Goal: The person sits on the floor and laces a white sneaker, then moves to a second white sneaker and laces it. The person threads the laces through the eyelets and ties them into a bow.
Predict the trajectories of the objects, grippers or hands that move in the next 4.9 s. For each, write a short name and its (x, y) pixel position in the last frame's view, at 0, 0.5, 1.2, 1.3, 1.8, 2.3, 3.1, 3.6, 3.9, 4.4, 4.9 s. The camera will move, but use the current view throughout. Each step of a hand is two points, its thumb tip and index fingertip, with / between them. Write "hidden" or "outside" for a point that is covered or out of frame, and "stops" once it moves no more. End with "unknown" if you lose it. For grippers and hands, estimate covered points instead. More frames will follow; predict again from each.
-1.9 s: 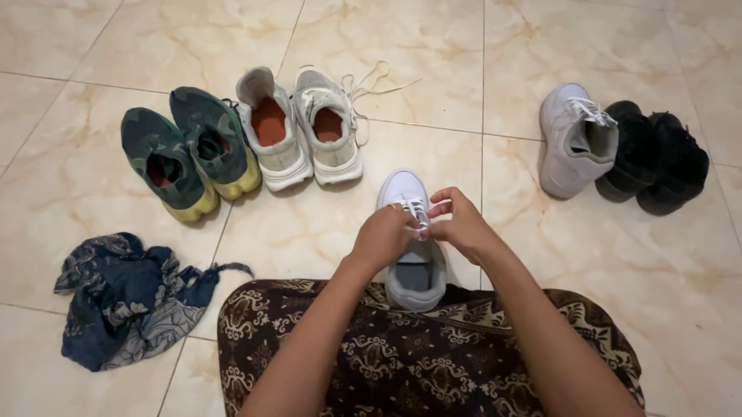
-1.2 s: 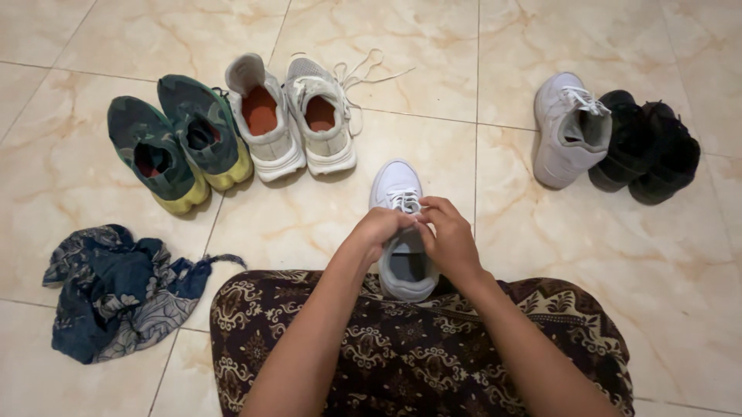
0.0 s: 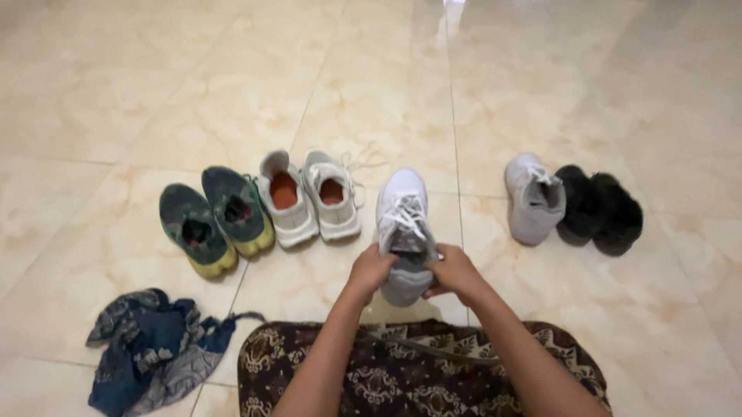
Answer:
white leather sneaker: (403, 236) (434, 96) (494, 12) (502, 11) (475, 79) (490, 144) (496, 191) stops
left hand: (393, 257)/(390, 249) (417, 135)/(412, 118) (476, 70)/(409, 55) (478, 74)/(439, 57) (459, 127)/(451, 110) (472, 175)/(469, 163) (483, 216)/(478, 210) (466, 192)/(447, 194) (423, 154)/(408, 154) (312, 125)/(305, 122) (283, 135)/(284, 132)
right hand: (427, 264)/(425, 255) (458, 150)/(453, 132) (514, 86)/(505, 65) (519, 84)/(510, 64) (515, 107)/(512, 98) (547, 193)/(552, 182) (544, 215)/(552, 207) (532, 214)/(548, 187) (482, 173)/(495, 148) (384, 154)/(392, 123) (374, 154)/(385, 122)

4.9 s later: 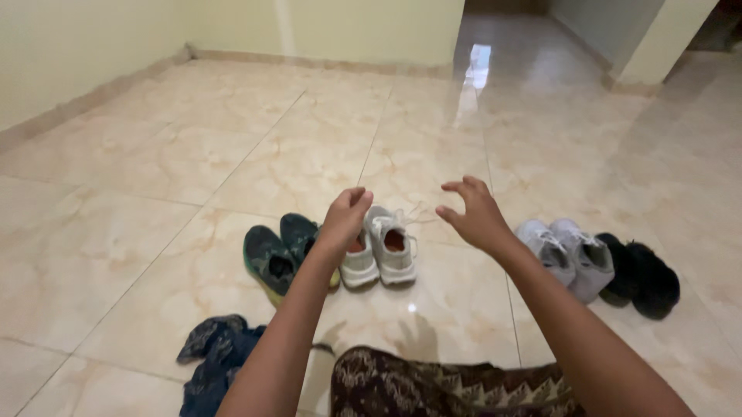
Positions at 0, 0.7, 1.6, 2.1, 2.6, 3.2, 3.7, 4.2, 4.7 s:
grey mesh sneaker with orange insole: (392, 247) (392, 247) (390, 273) (401, 279) (400, 275) (433, 324) (440, 347) (438, 341) (438, 341)
loose white shoelace: (415, 217) (415, 217) (415, 217) (403, 230) (401, 230) (422, 252) (434, 268) stops
left hand: (370, 194)/(364, 191) (366, 213)/(364, 214) (391, 279)/(377, 266) (399, 285)/(386, 273) (393, 292)/(390, 268) (421, 337)/(420, 310) (429, 355)/(425, 329) (454, 272)/(451, 263) (435, 279)/(430, 286)
right hand: (438, 211)/(446, 186) (422, 233)/(424, 221) (411, 301)/(410, 301) (425, 268)/(421, 264) (419, 279)/(416, 274) (457, 292)/(453, 290) (463, 291)/(454, 285) (460, 280)/(454, 265) (470, 278)/(473, 282)

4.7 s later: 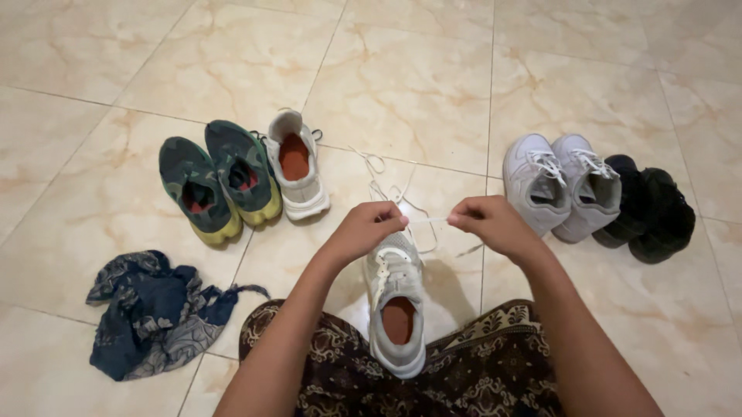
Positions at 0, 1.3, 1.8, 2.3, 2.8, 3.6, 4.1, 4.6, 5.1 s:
grey mesh sneaker with orange insole: (395, 303) (395, 303) (414, 236) (430, 204) stops
loose white shoelace: (408, 208) (387, 204) (392, 190) (420, 132) (450, 44) (415, 14) (393, 14) (364, 33) (386, 66)
left hand: (405, 222)/(400, 229) (368, 212)/(359, 217) (376, 183)/(369, 190) (392, 114)/(386, 125) (424, 34)/(428, 46) outside outside/(403, 4) (366, 14)/(365, 28) (384, 28)/(382, 43)
right hand: (452, 220)/(455, 224) (429, 271)/(443, 255) (442, 226)/(446, 224) (457, 161)/(465, 164) (518, 76)/(517, 89) outside outside/(439, 13) (433, 32)/(434, 45) (460, 58)/(460, 71)

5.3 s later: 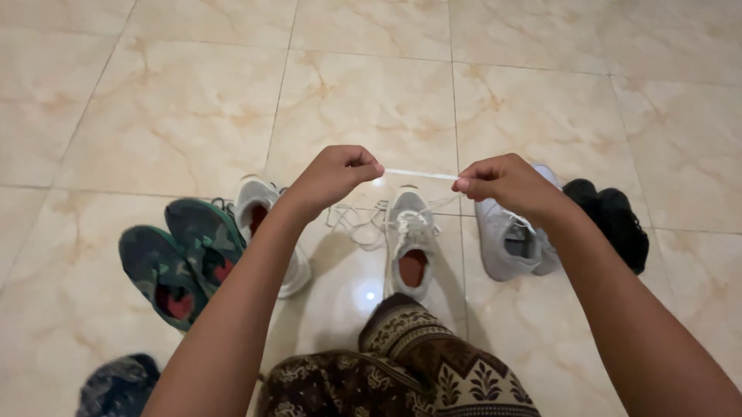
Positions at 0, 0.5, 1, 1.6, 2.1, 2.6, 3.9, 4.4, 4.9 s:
loose white shoelace: (388, 205) (419, 203) (419, 201) (392, 248) (422, 240) (427, 239) (411, 235) (380, 230) (408, 209)
left hand: (380, 168)/(376, 175) (411, 191)/(409, 198) (409, 193)/(407, 198) (411, 226)/(407, 230) (433, 234)/(425, 236) (405, 243)/(405, 242) (373, 211)/(369, 222) (339, 211)/(338, 227) (361, 208)/(363, 221)
right hand: (459, 187)/(458, 192) (491, 207)/(488, 212) (483, 210)/(481, 216) (471, 246)/(469, 233) (438, 237)/(430, 230) (458, 239)/(455, 240) (474, 255)/(475, 240) (442, 230)/(441, 232) (534, 179)/(532, 180)

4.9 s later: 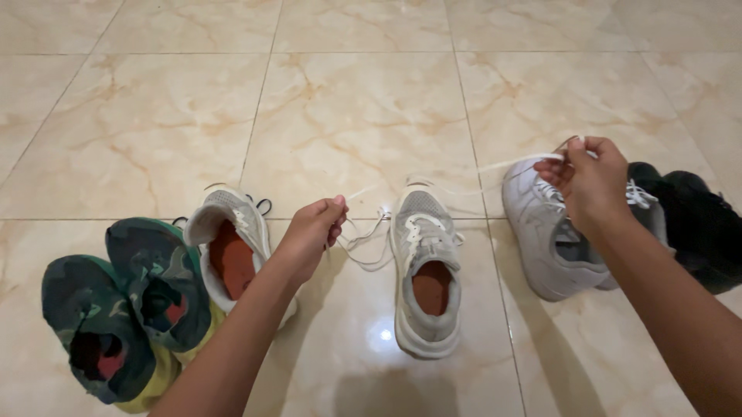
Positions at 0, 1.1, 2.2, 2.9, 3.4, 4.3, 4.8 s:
grey mesh sneaker with orange insole: (425, 270) (425, 270) (429, 268) (422, 317) stops
loose white shoelace: (406, 197) (472, 230) (448, 231) stops
left hand: (342, 198)/(346, 217) (411, 233)/(406, 239) (431, 265)/(398, 240) (425, 336)/(411, 288) (416, 306)/(422, 289) (420, 335)/(417, 318) (436, 335)/(427, 324)
right hand: (575, 141)/(571, 144) (517, 226)/(521, 232) (470, 244)/(470, 246) (474, 295)/(473, 303) (454, 356)/(449, 353) (459, 320)/(464, 319) (459, 313)/(458, 316)

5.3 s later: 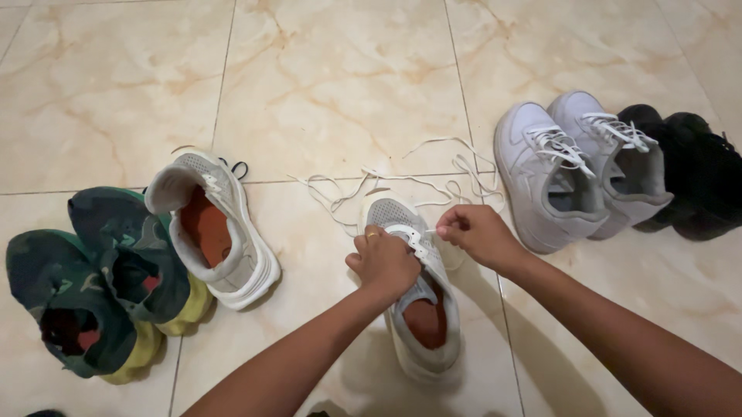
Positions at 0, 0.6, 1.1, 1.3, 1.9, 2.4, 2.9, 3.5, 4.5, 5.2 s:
loose white shoelace: (431, 183) (429, 180) (429, 179) (430, 181) (428, 181) (427, 180) (428, 182) (428, 184) (425, 186) (389, 203)
left hand: (409, 260)/(408, 256) (413, 248)/(414, 238) (415, 241)/(412, 237) (408, 242)/(409, 236) (404, 240)/(406, 241) (412, 243)/(409, 237) (404, 242)/(409, 240) (405, 244)/(406, 235) (410, 253)/(407, 243) (287, 204)/(289, 201)
right hand: (440, 232)/(440, 232) (429, 225)/(427, 224) (419, 227)/(418, 225) (419, 228)/(418, 226) (420, 231)/(420, 227) (426, 227)/(423, 226) (420, 232)/(423, 229) (418, 256)/(421, 211) (415, 273)/(429, 257) (445, 249)/(452, 259)

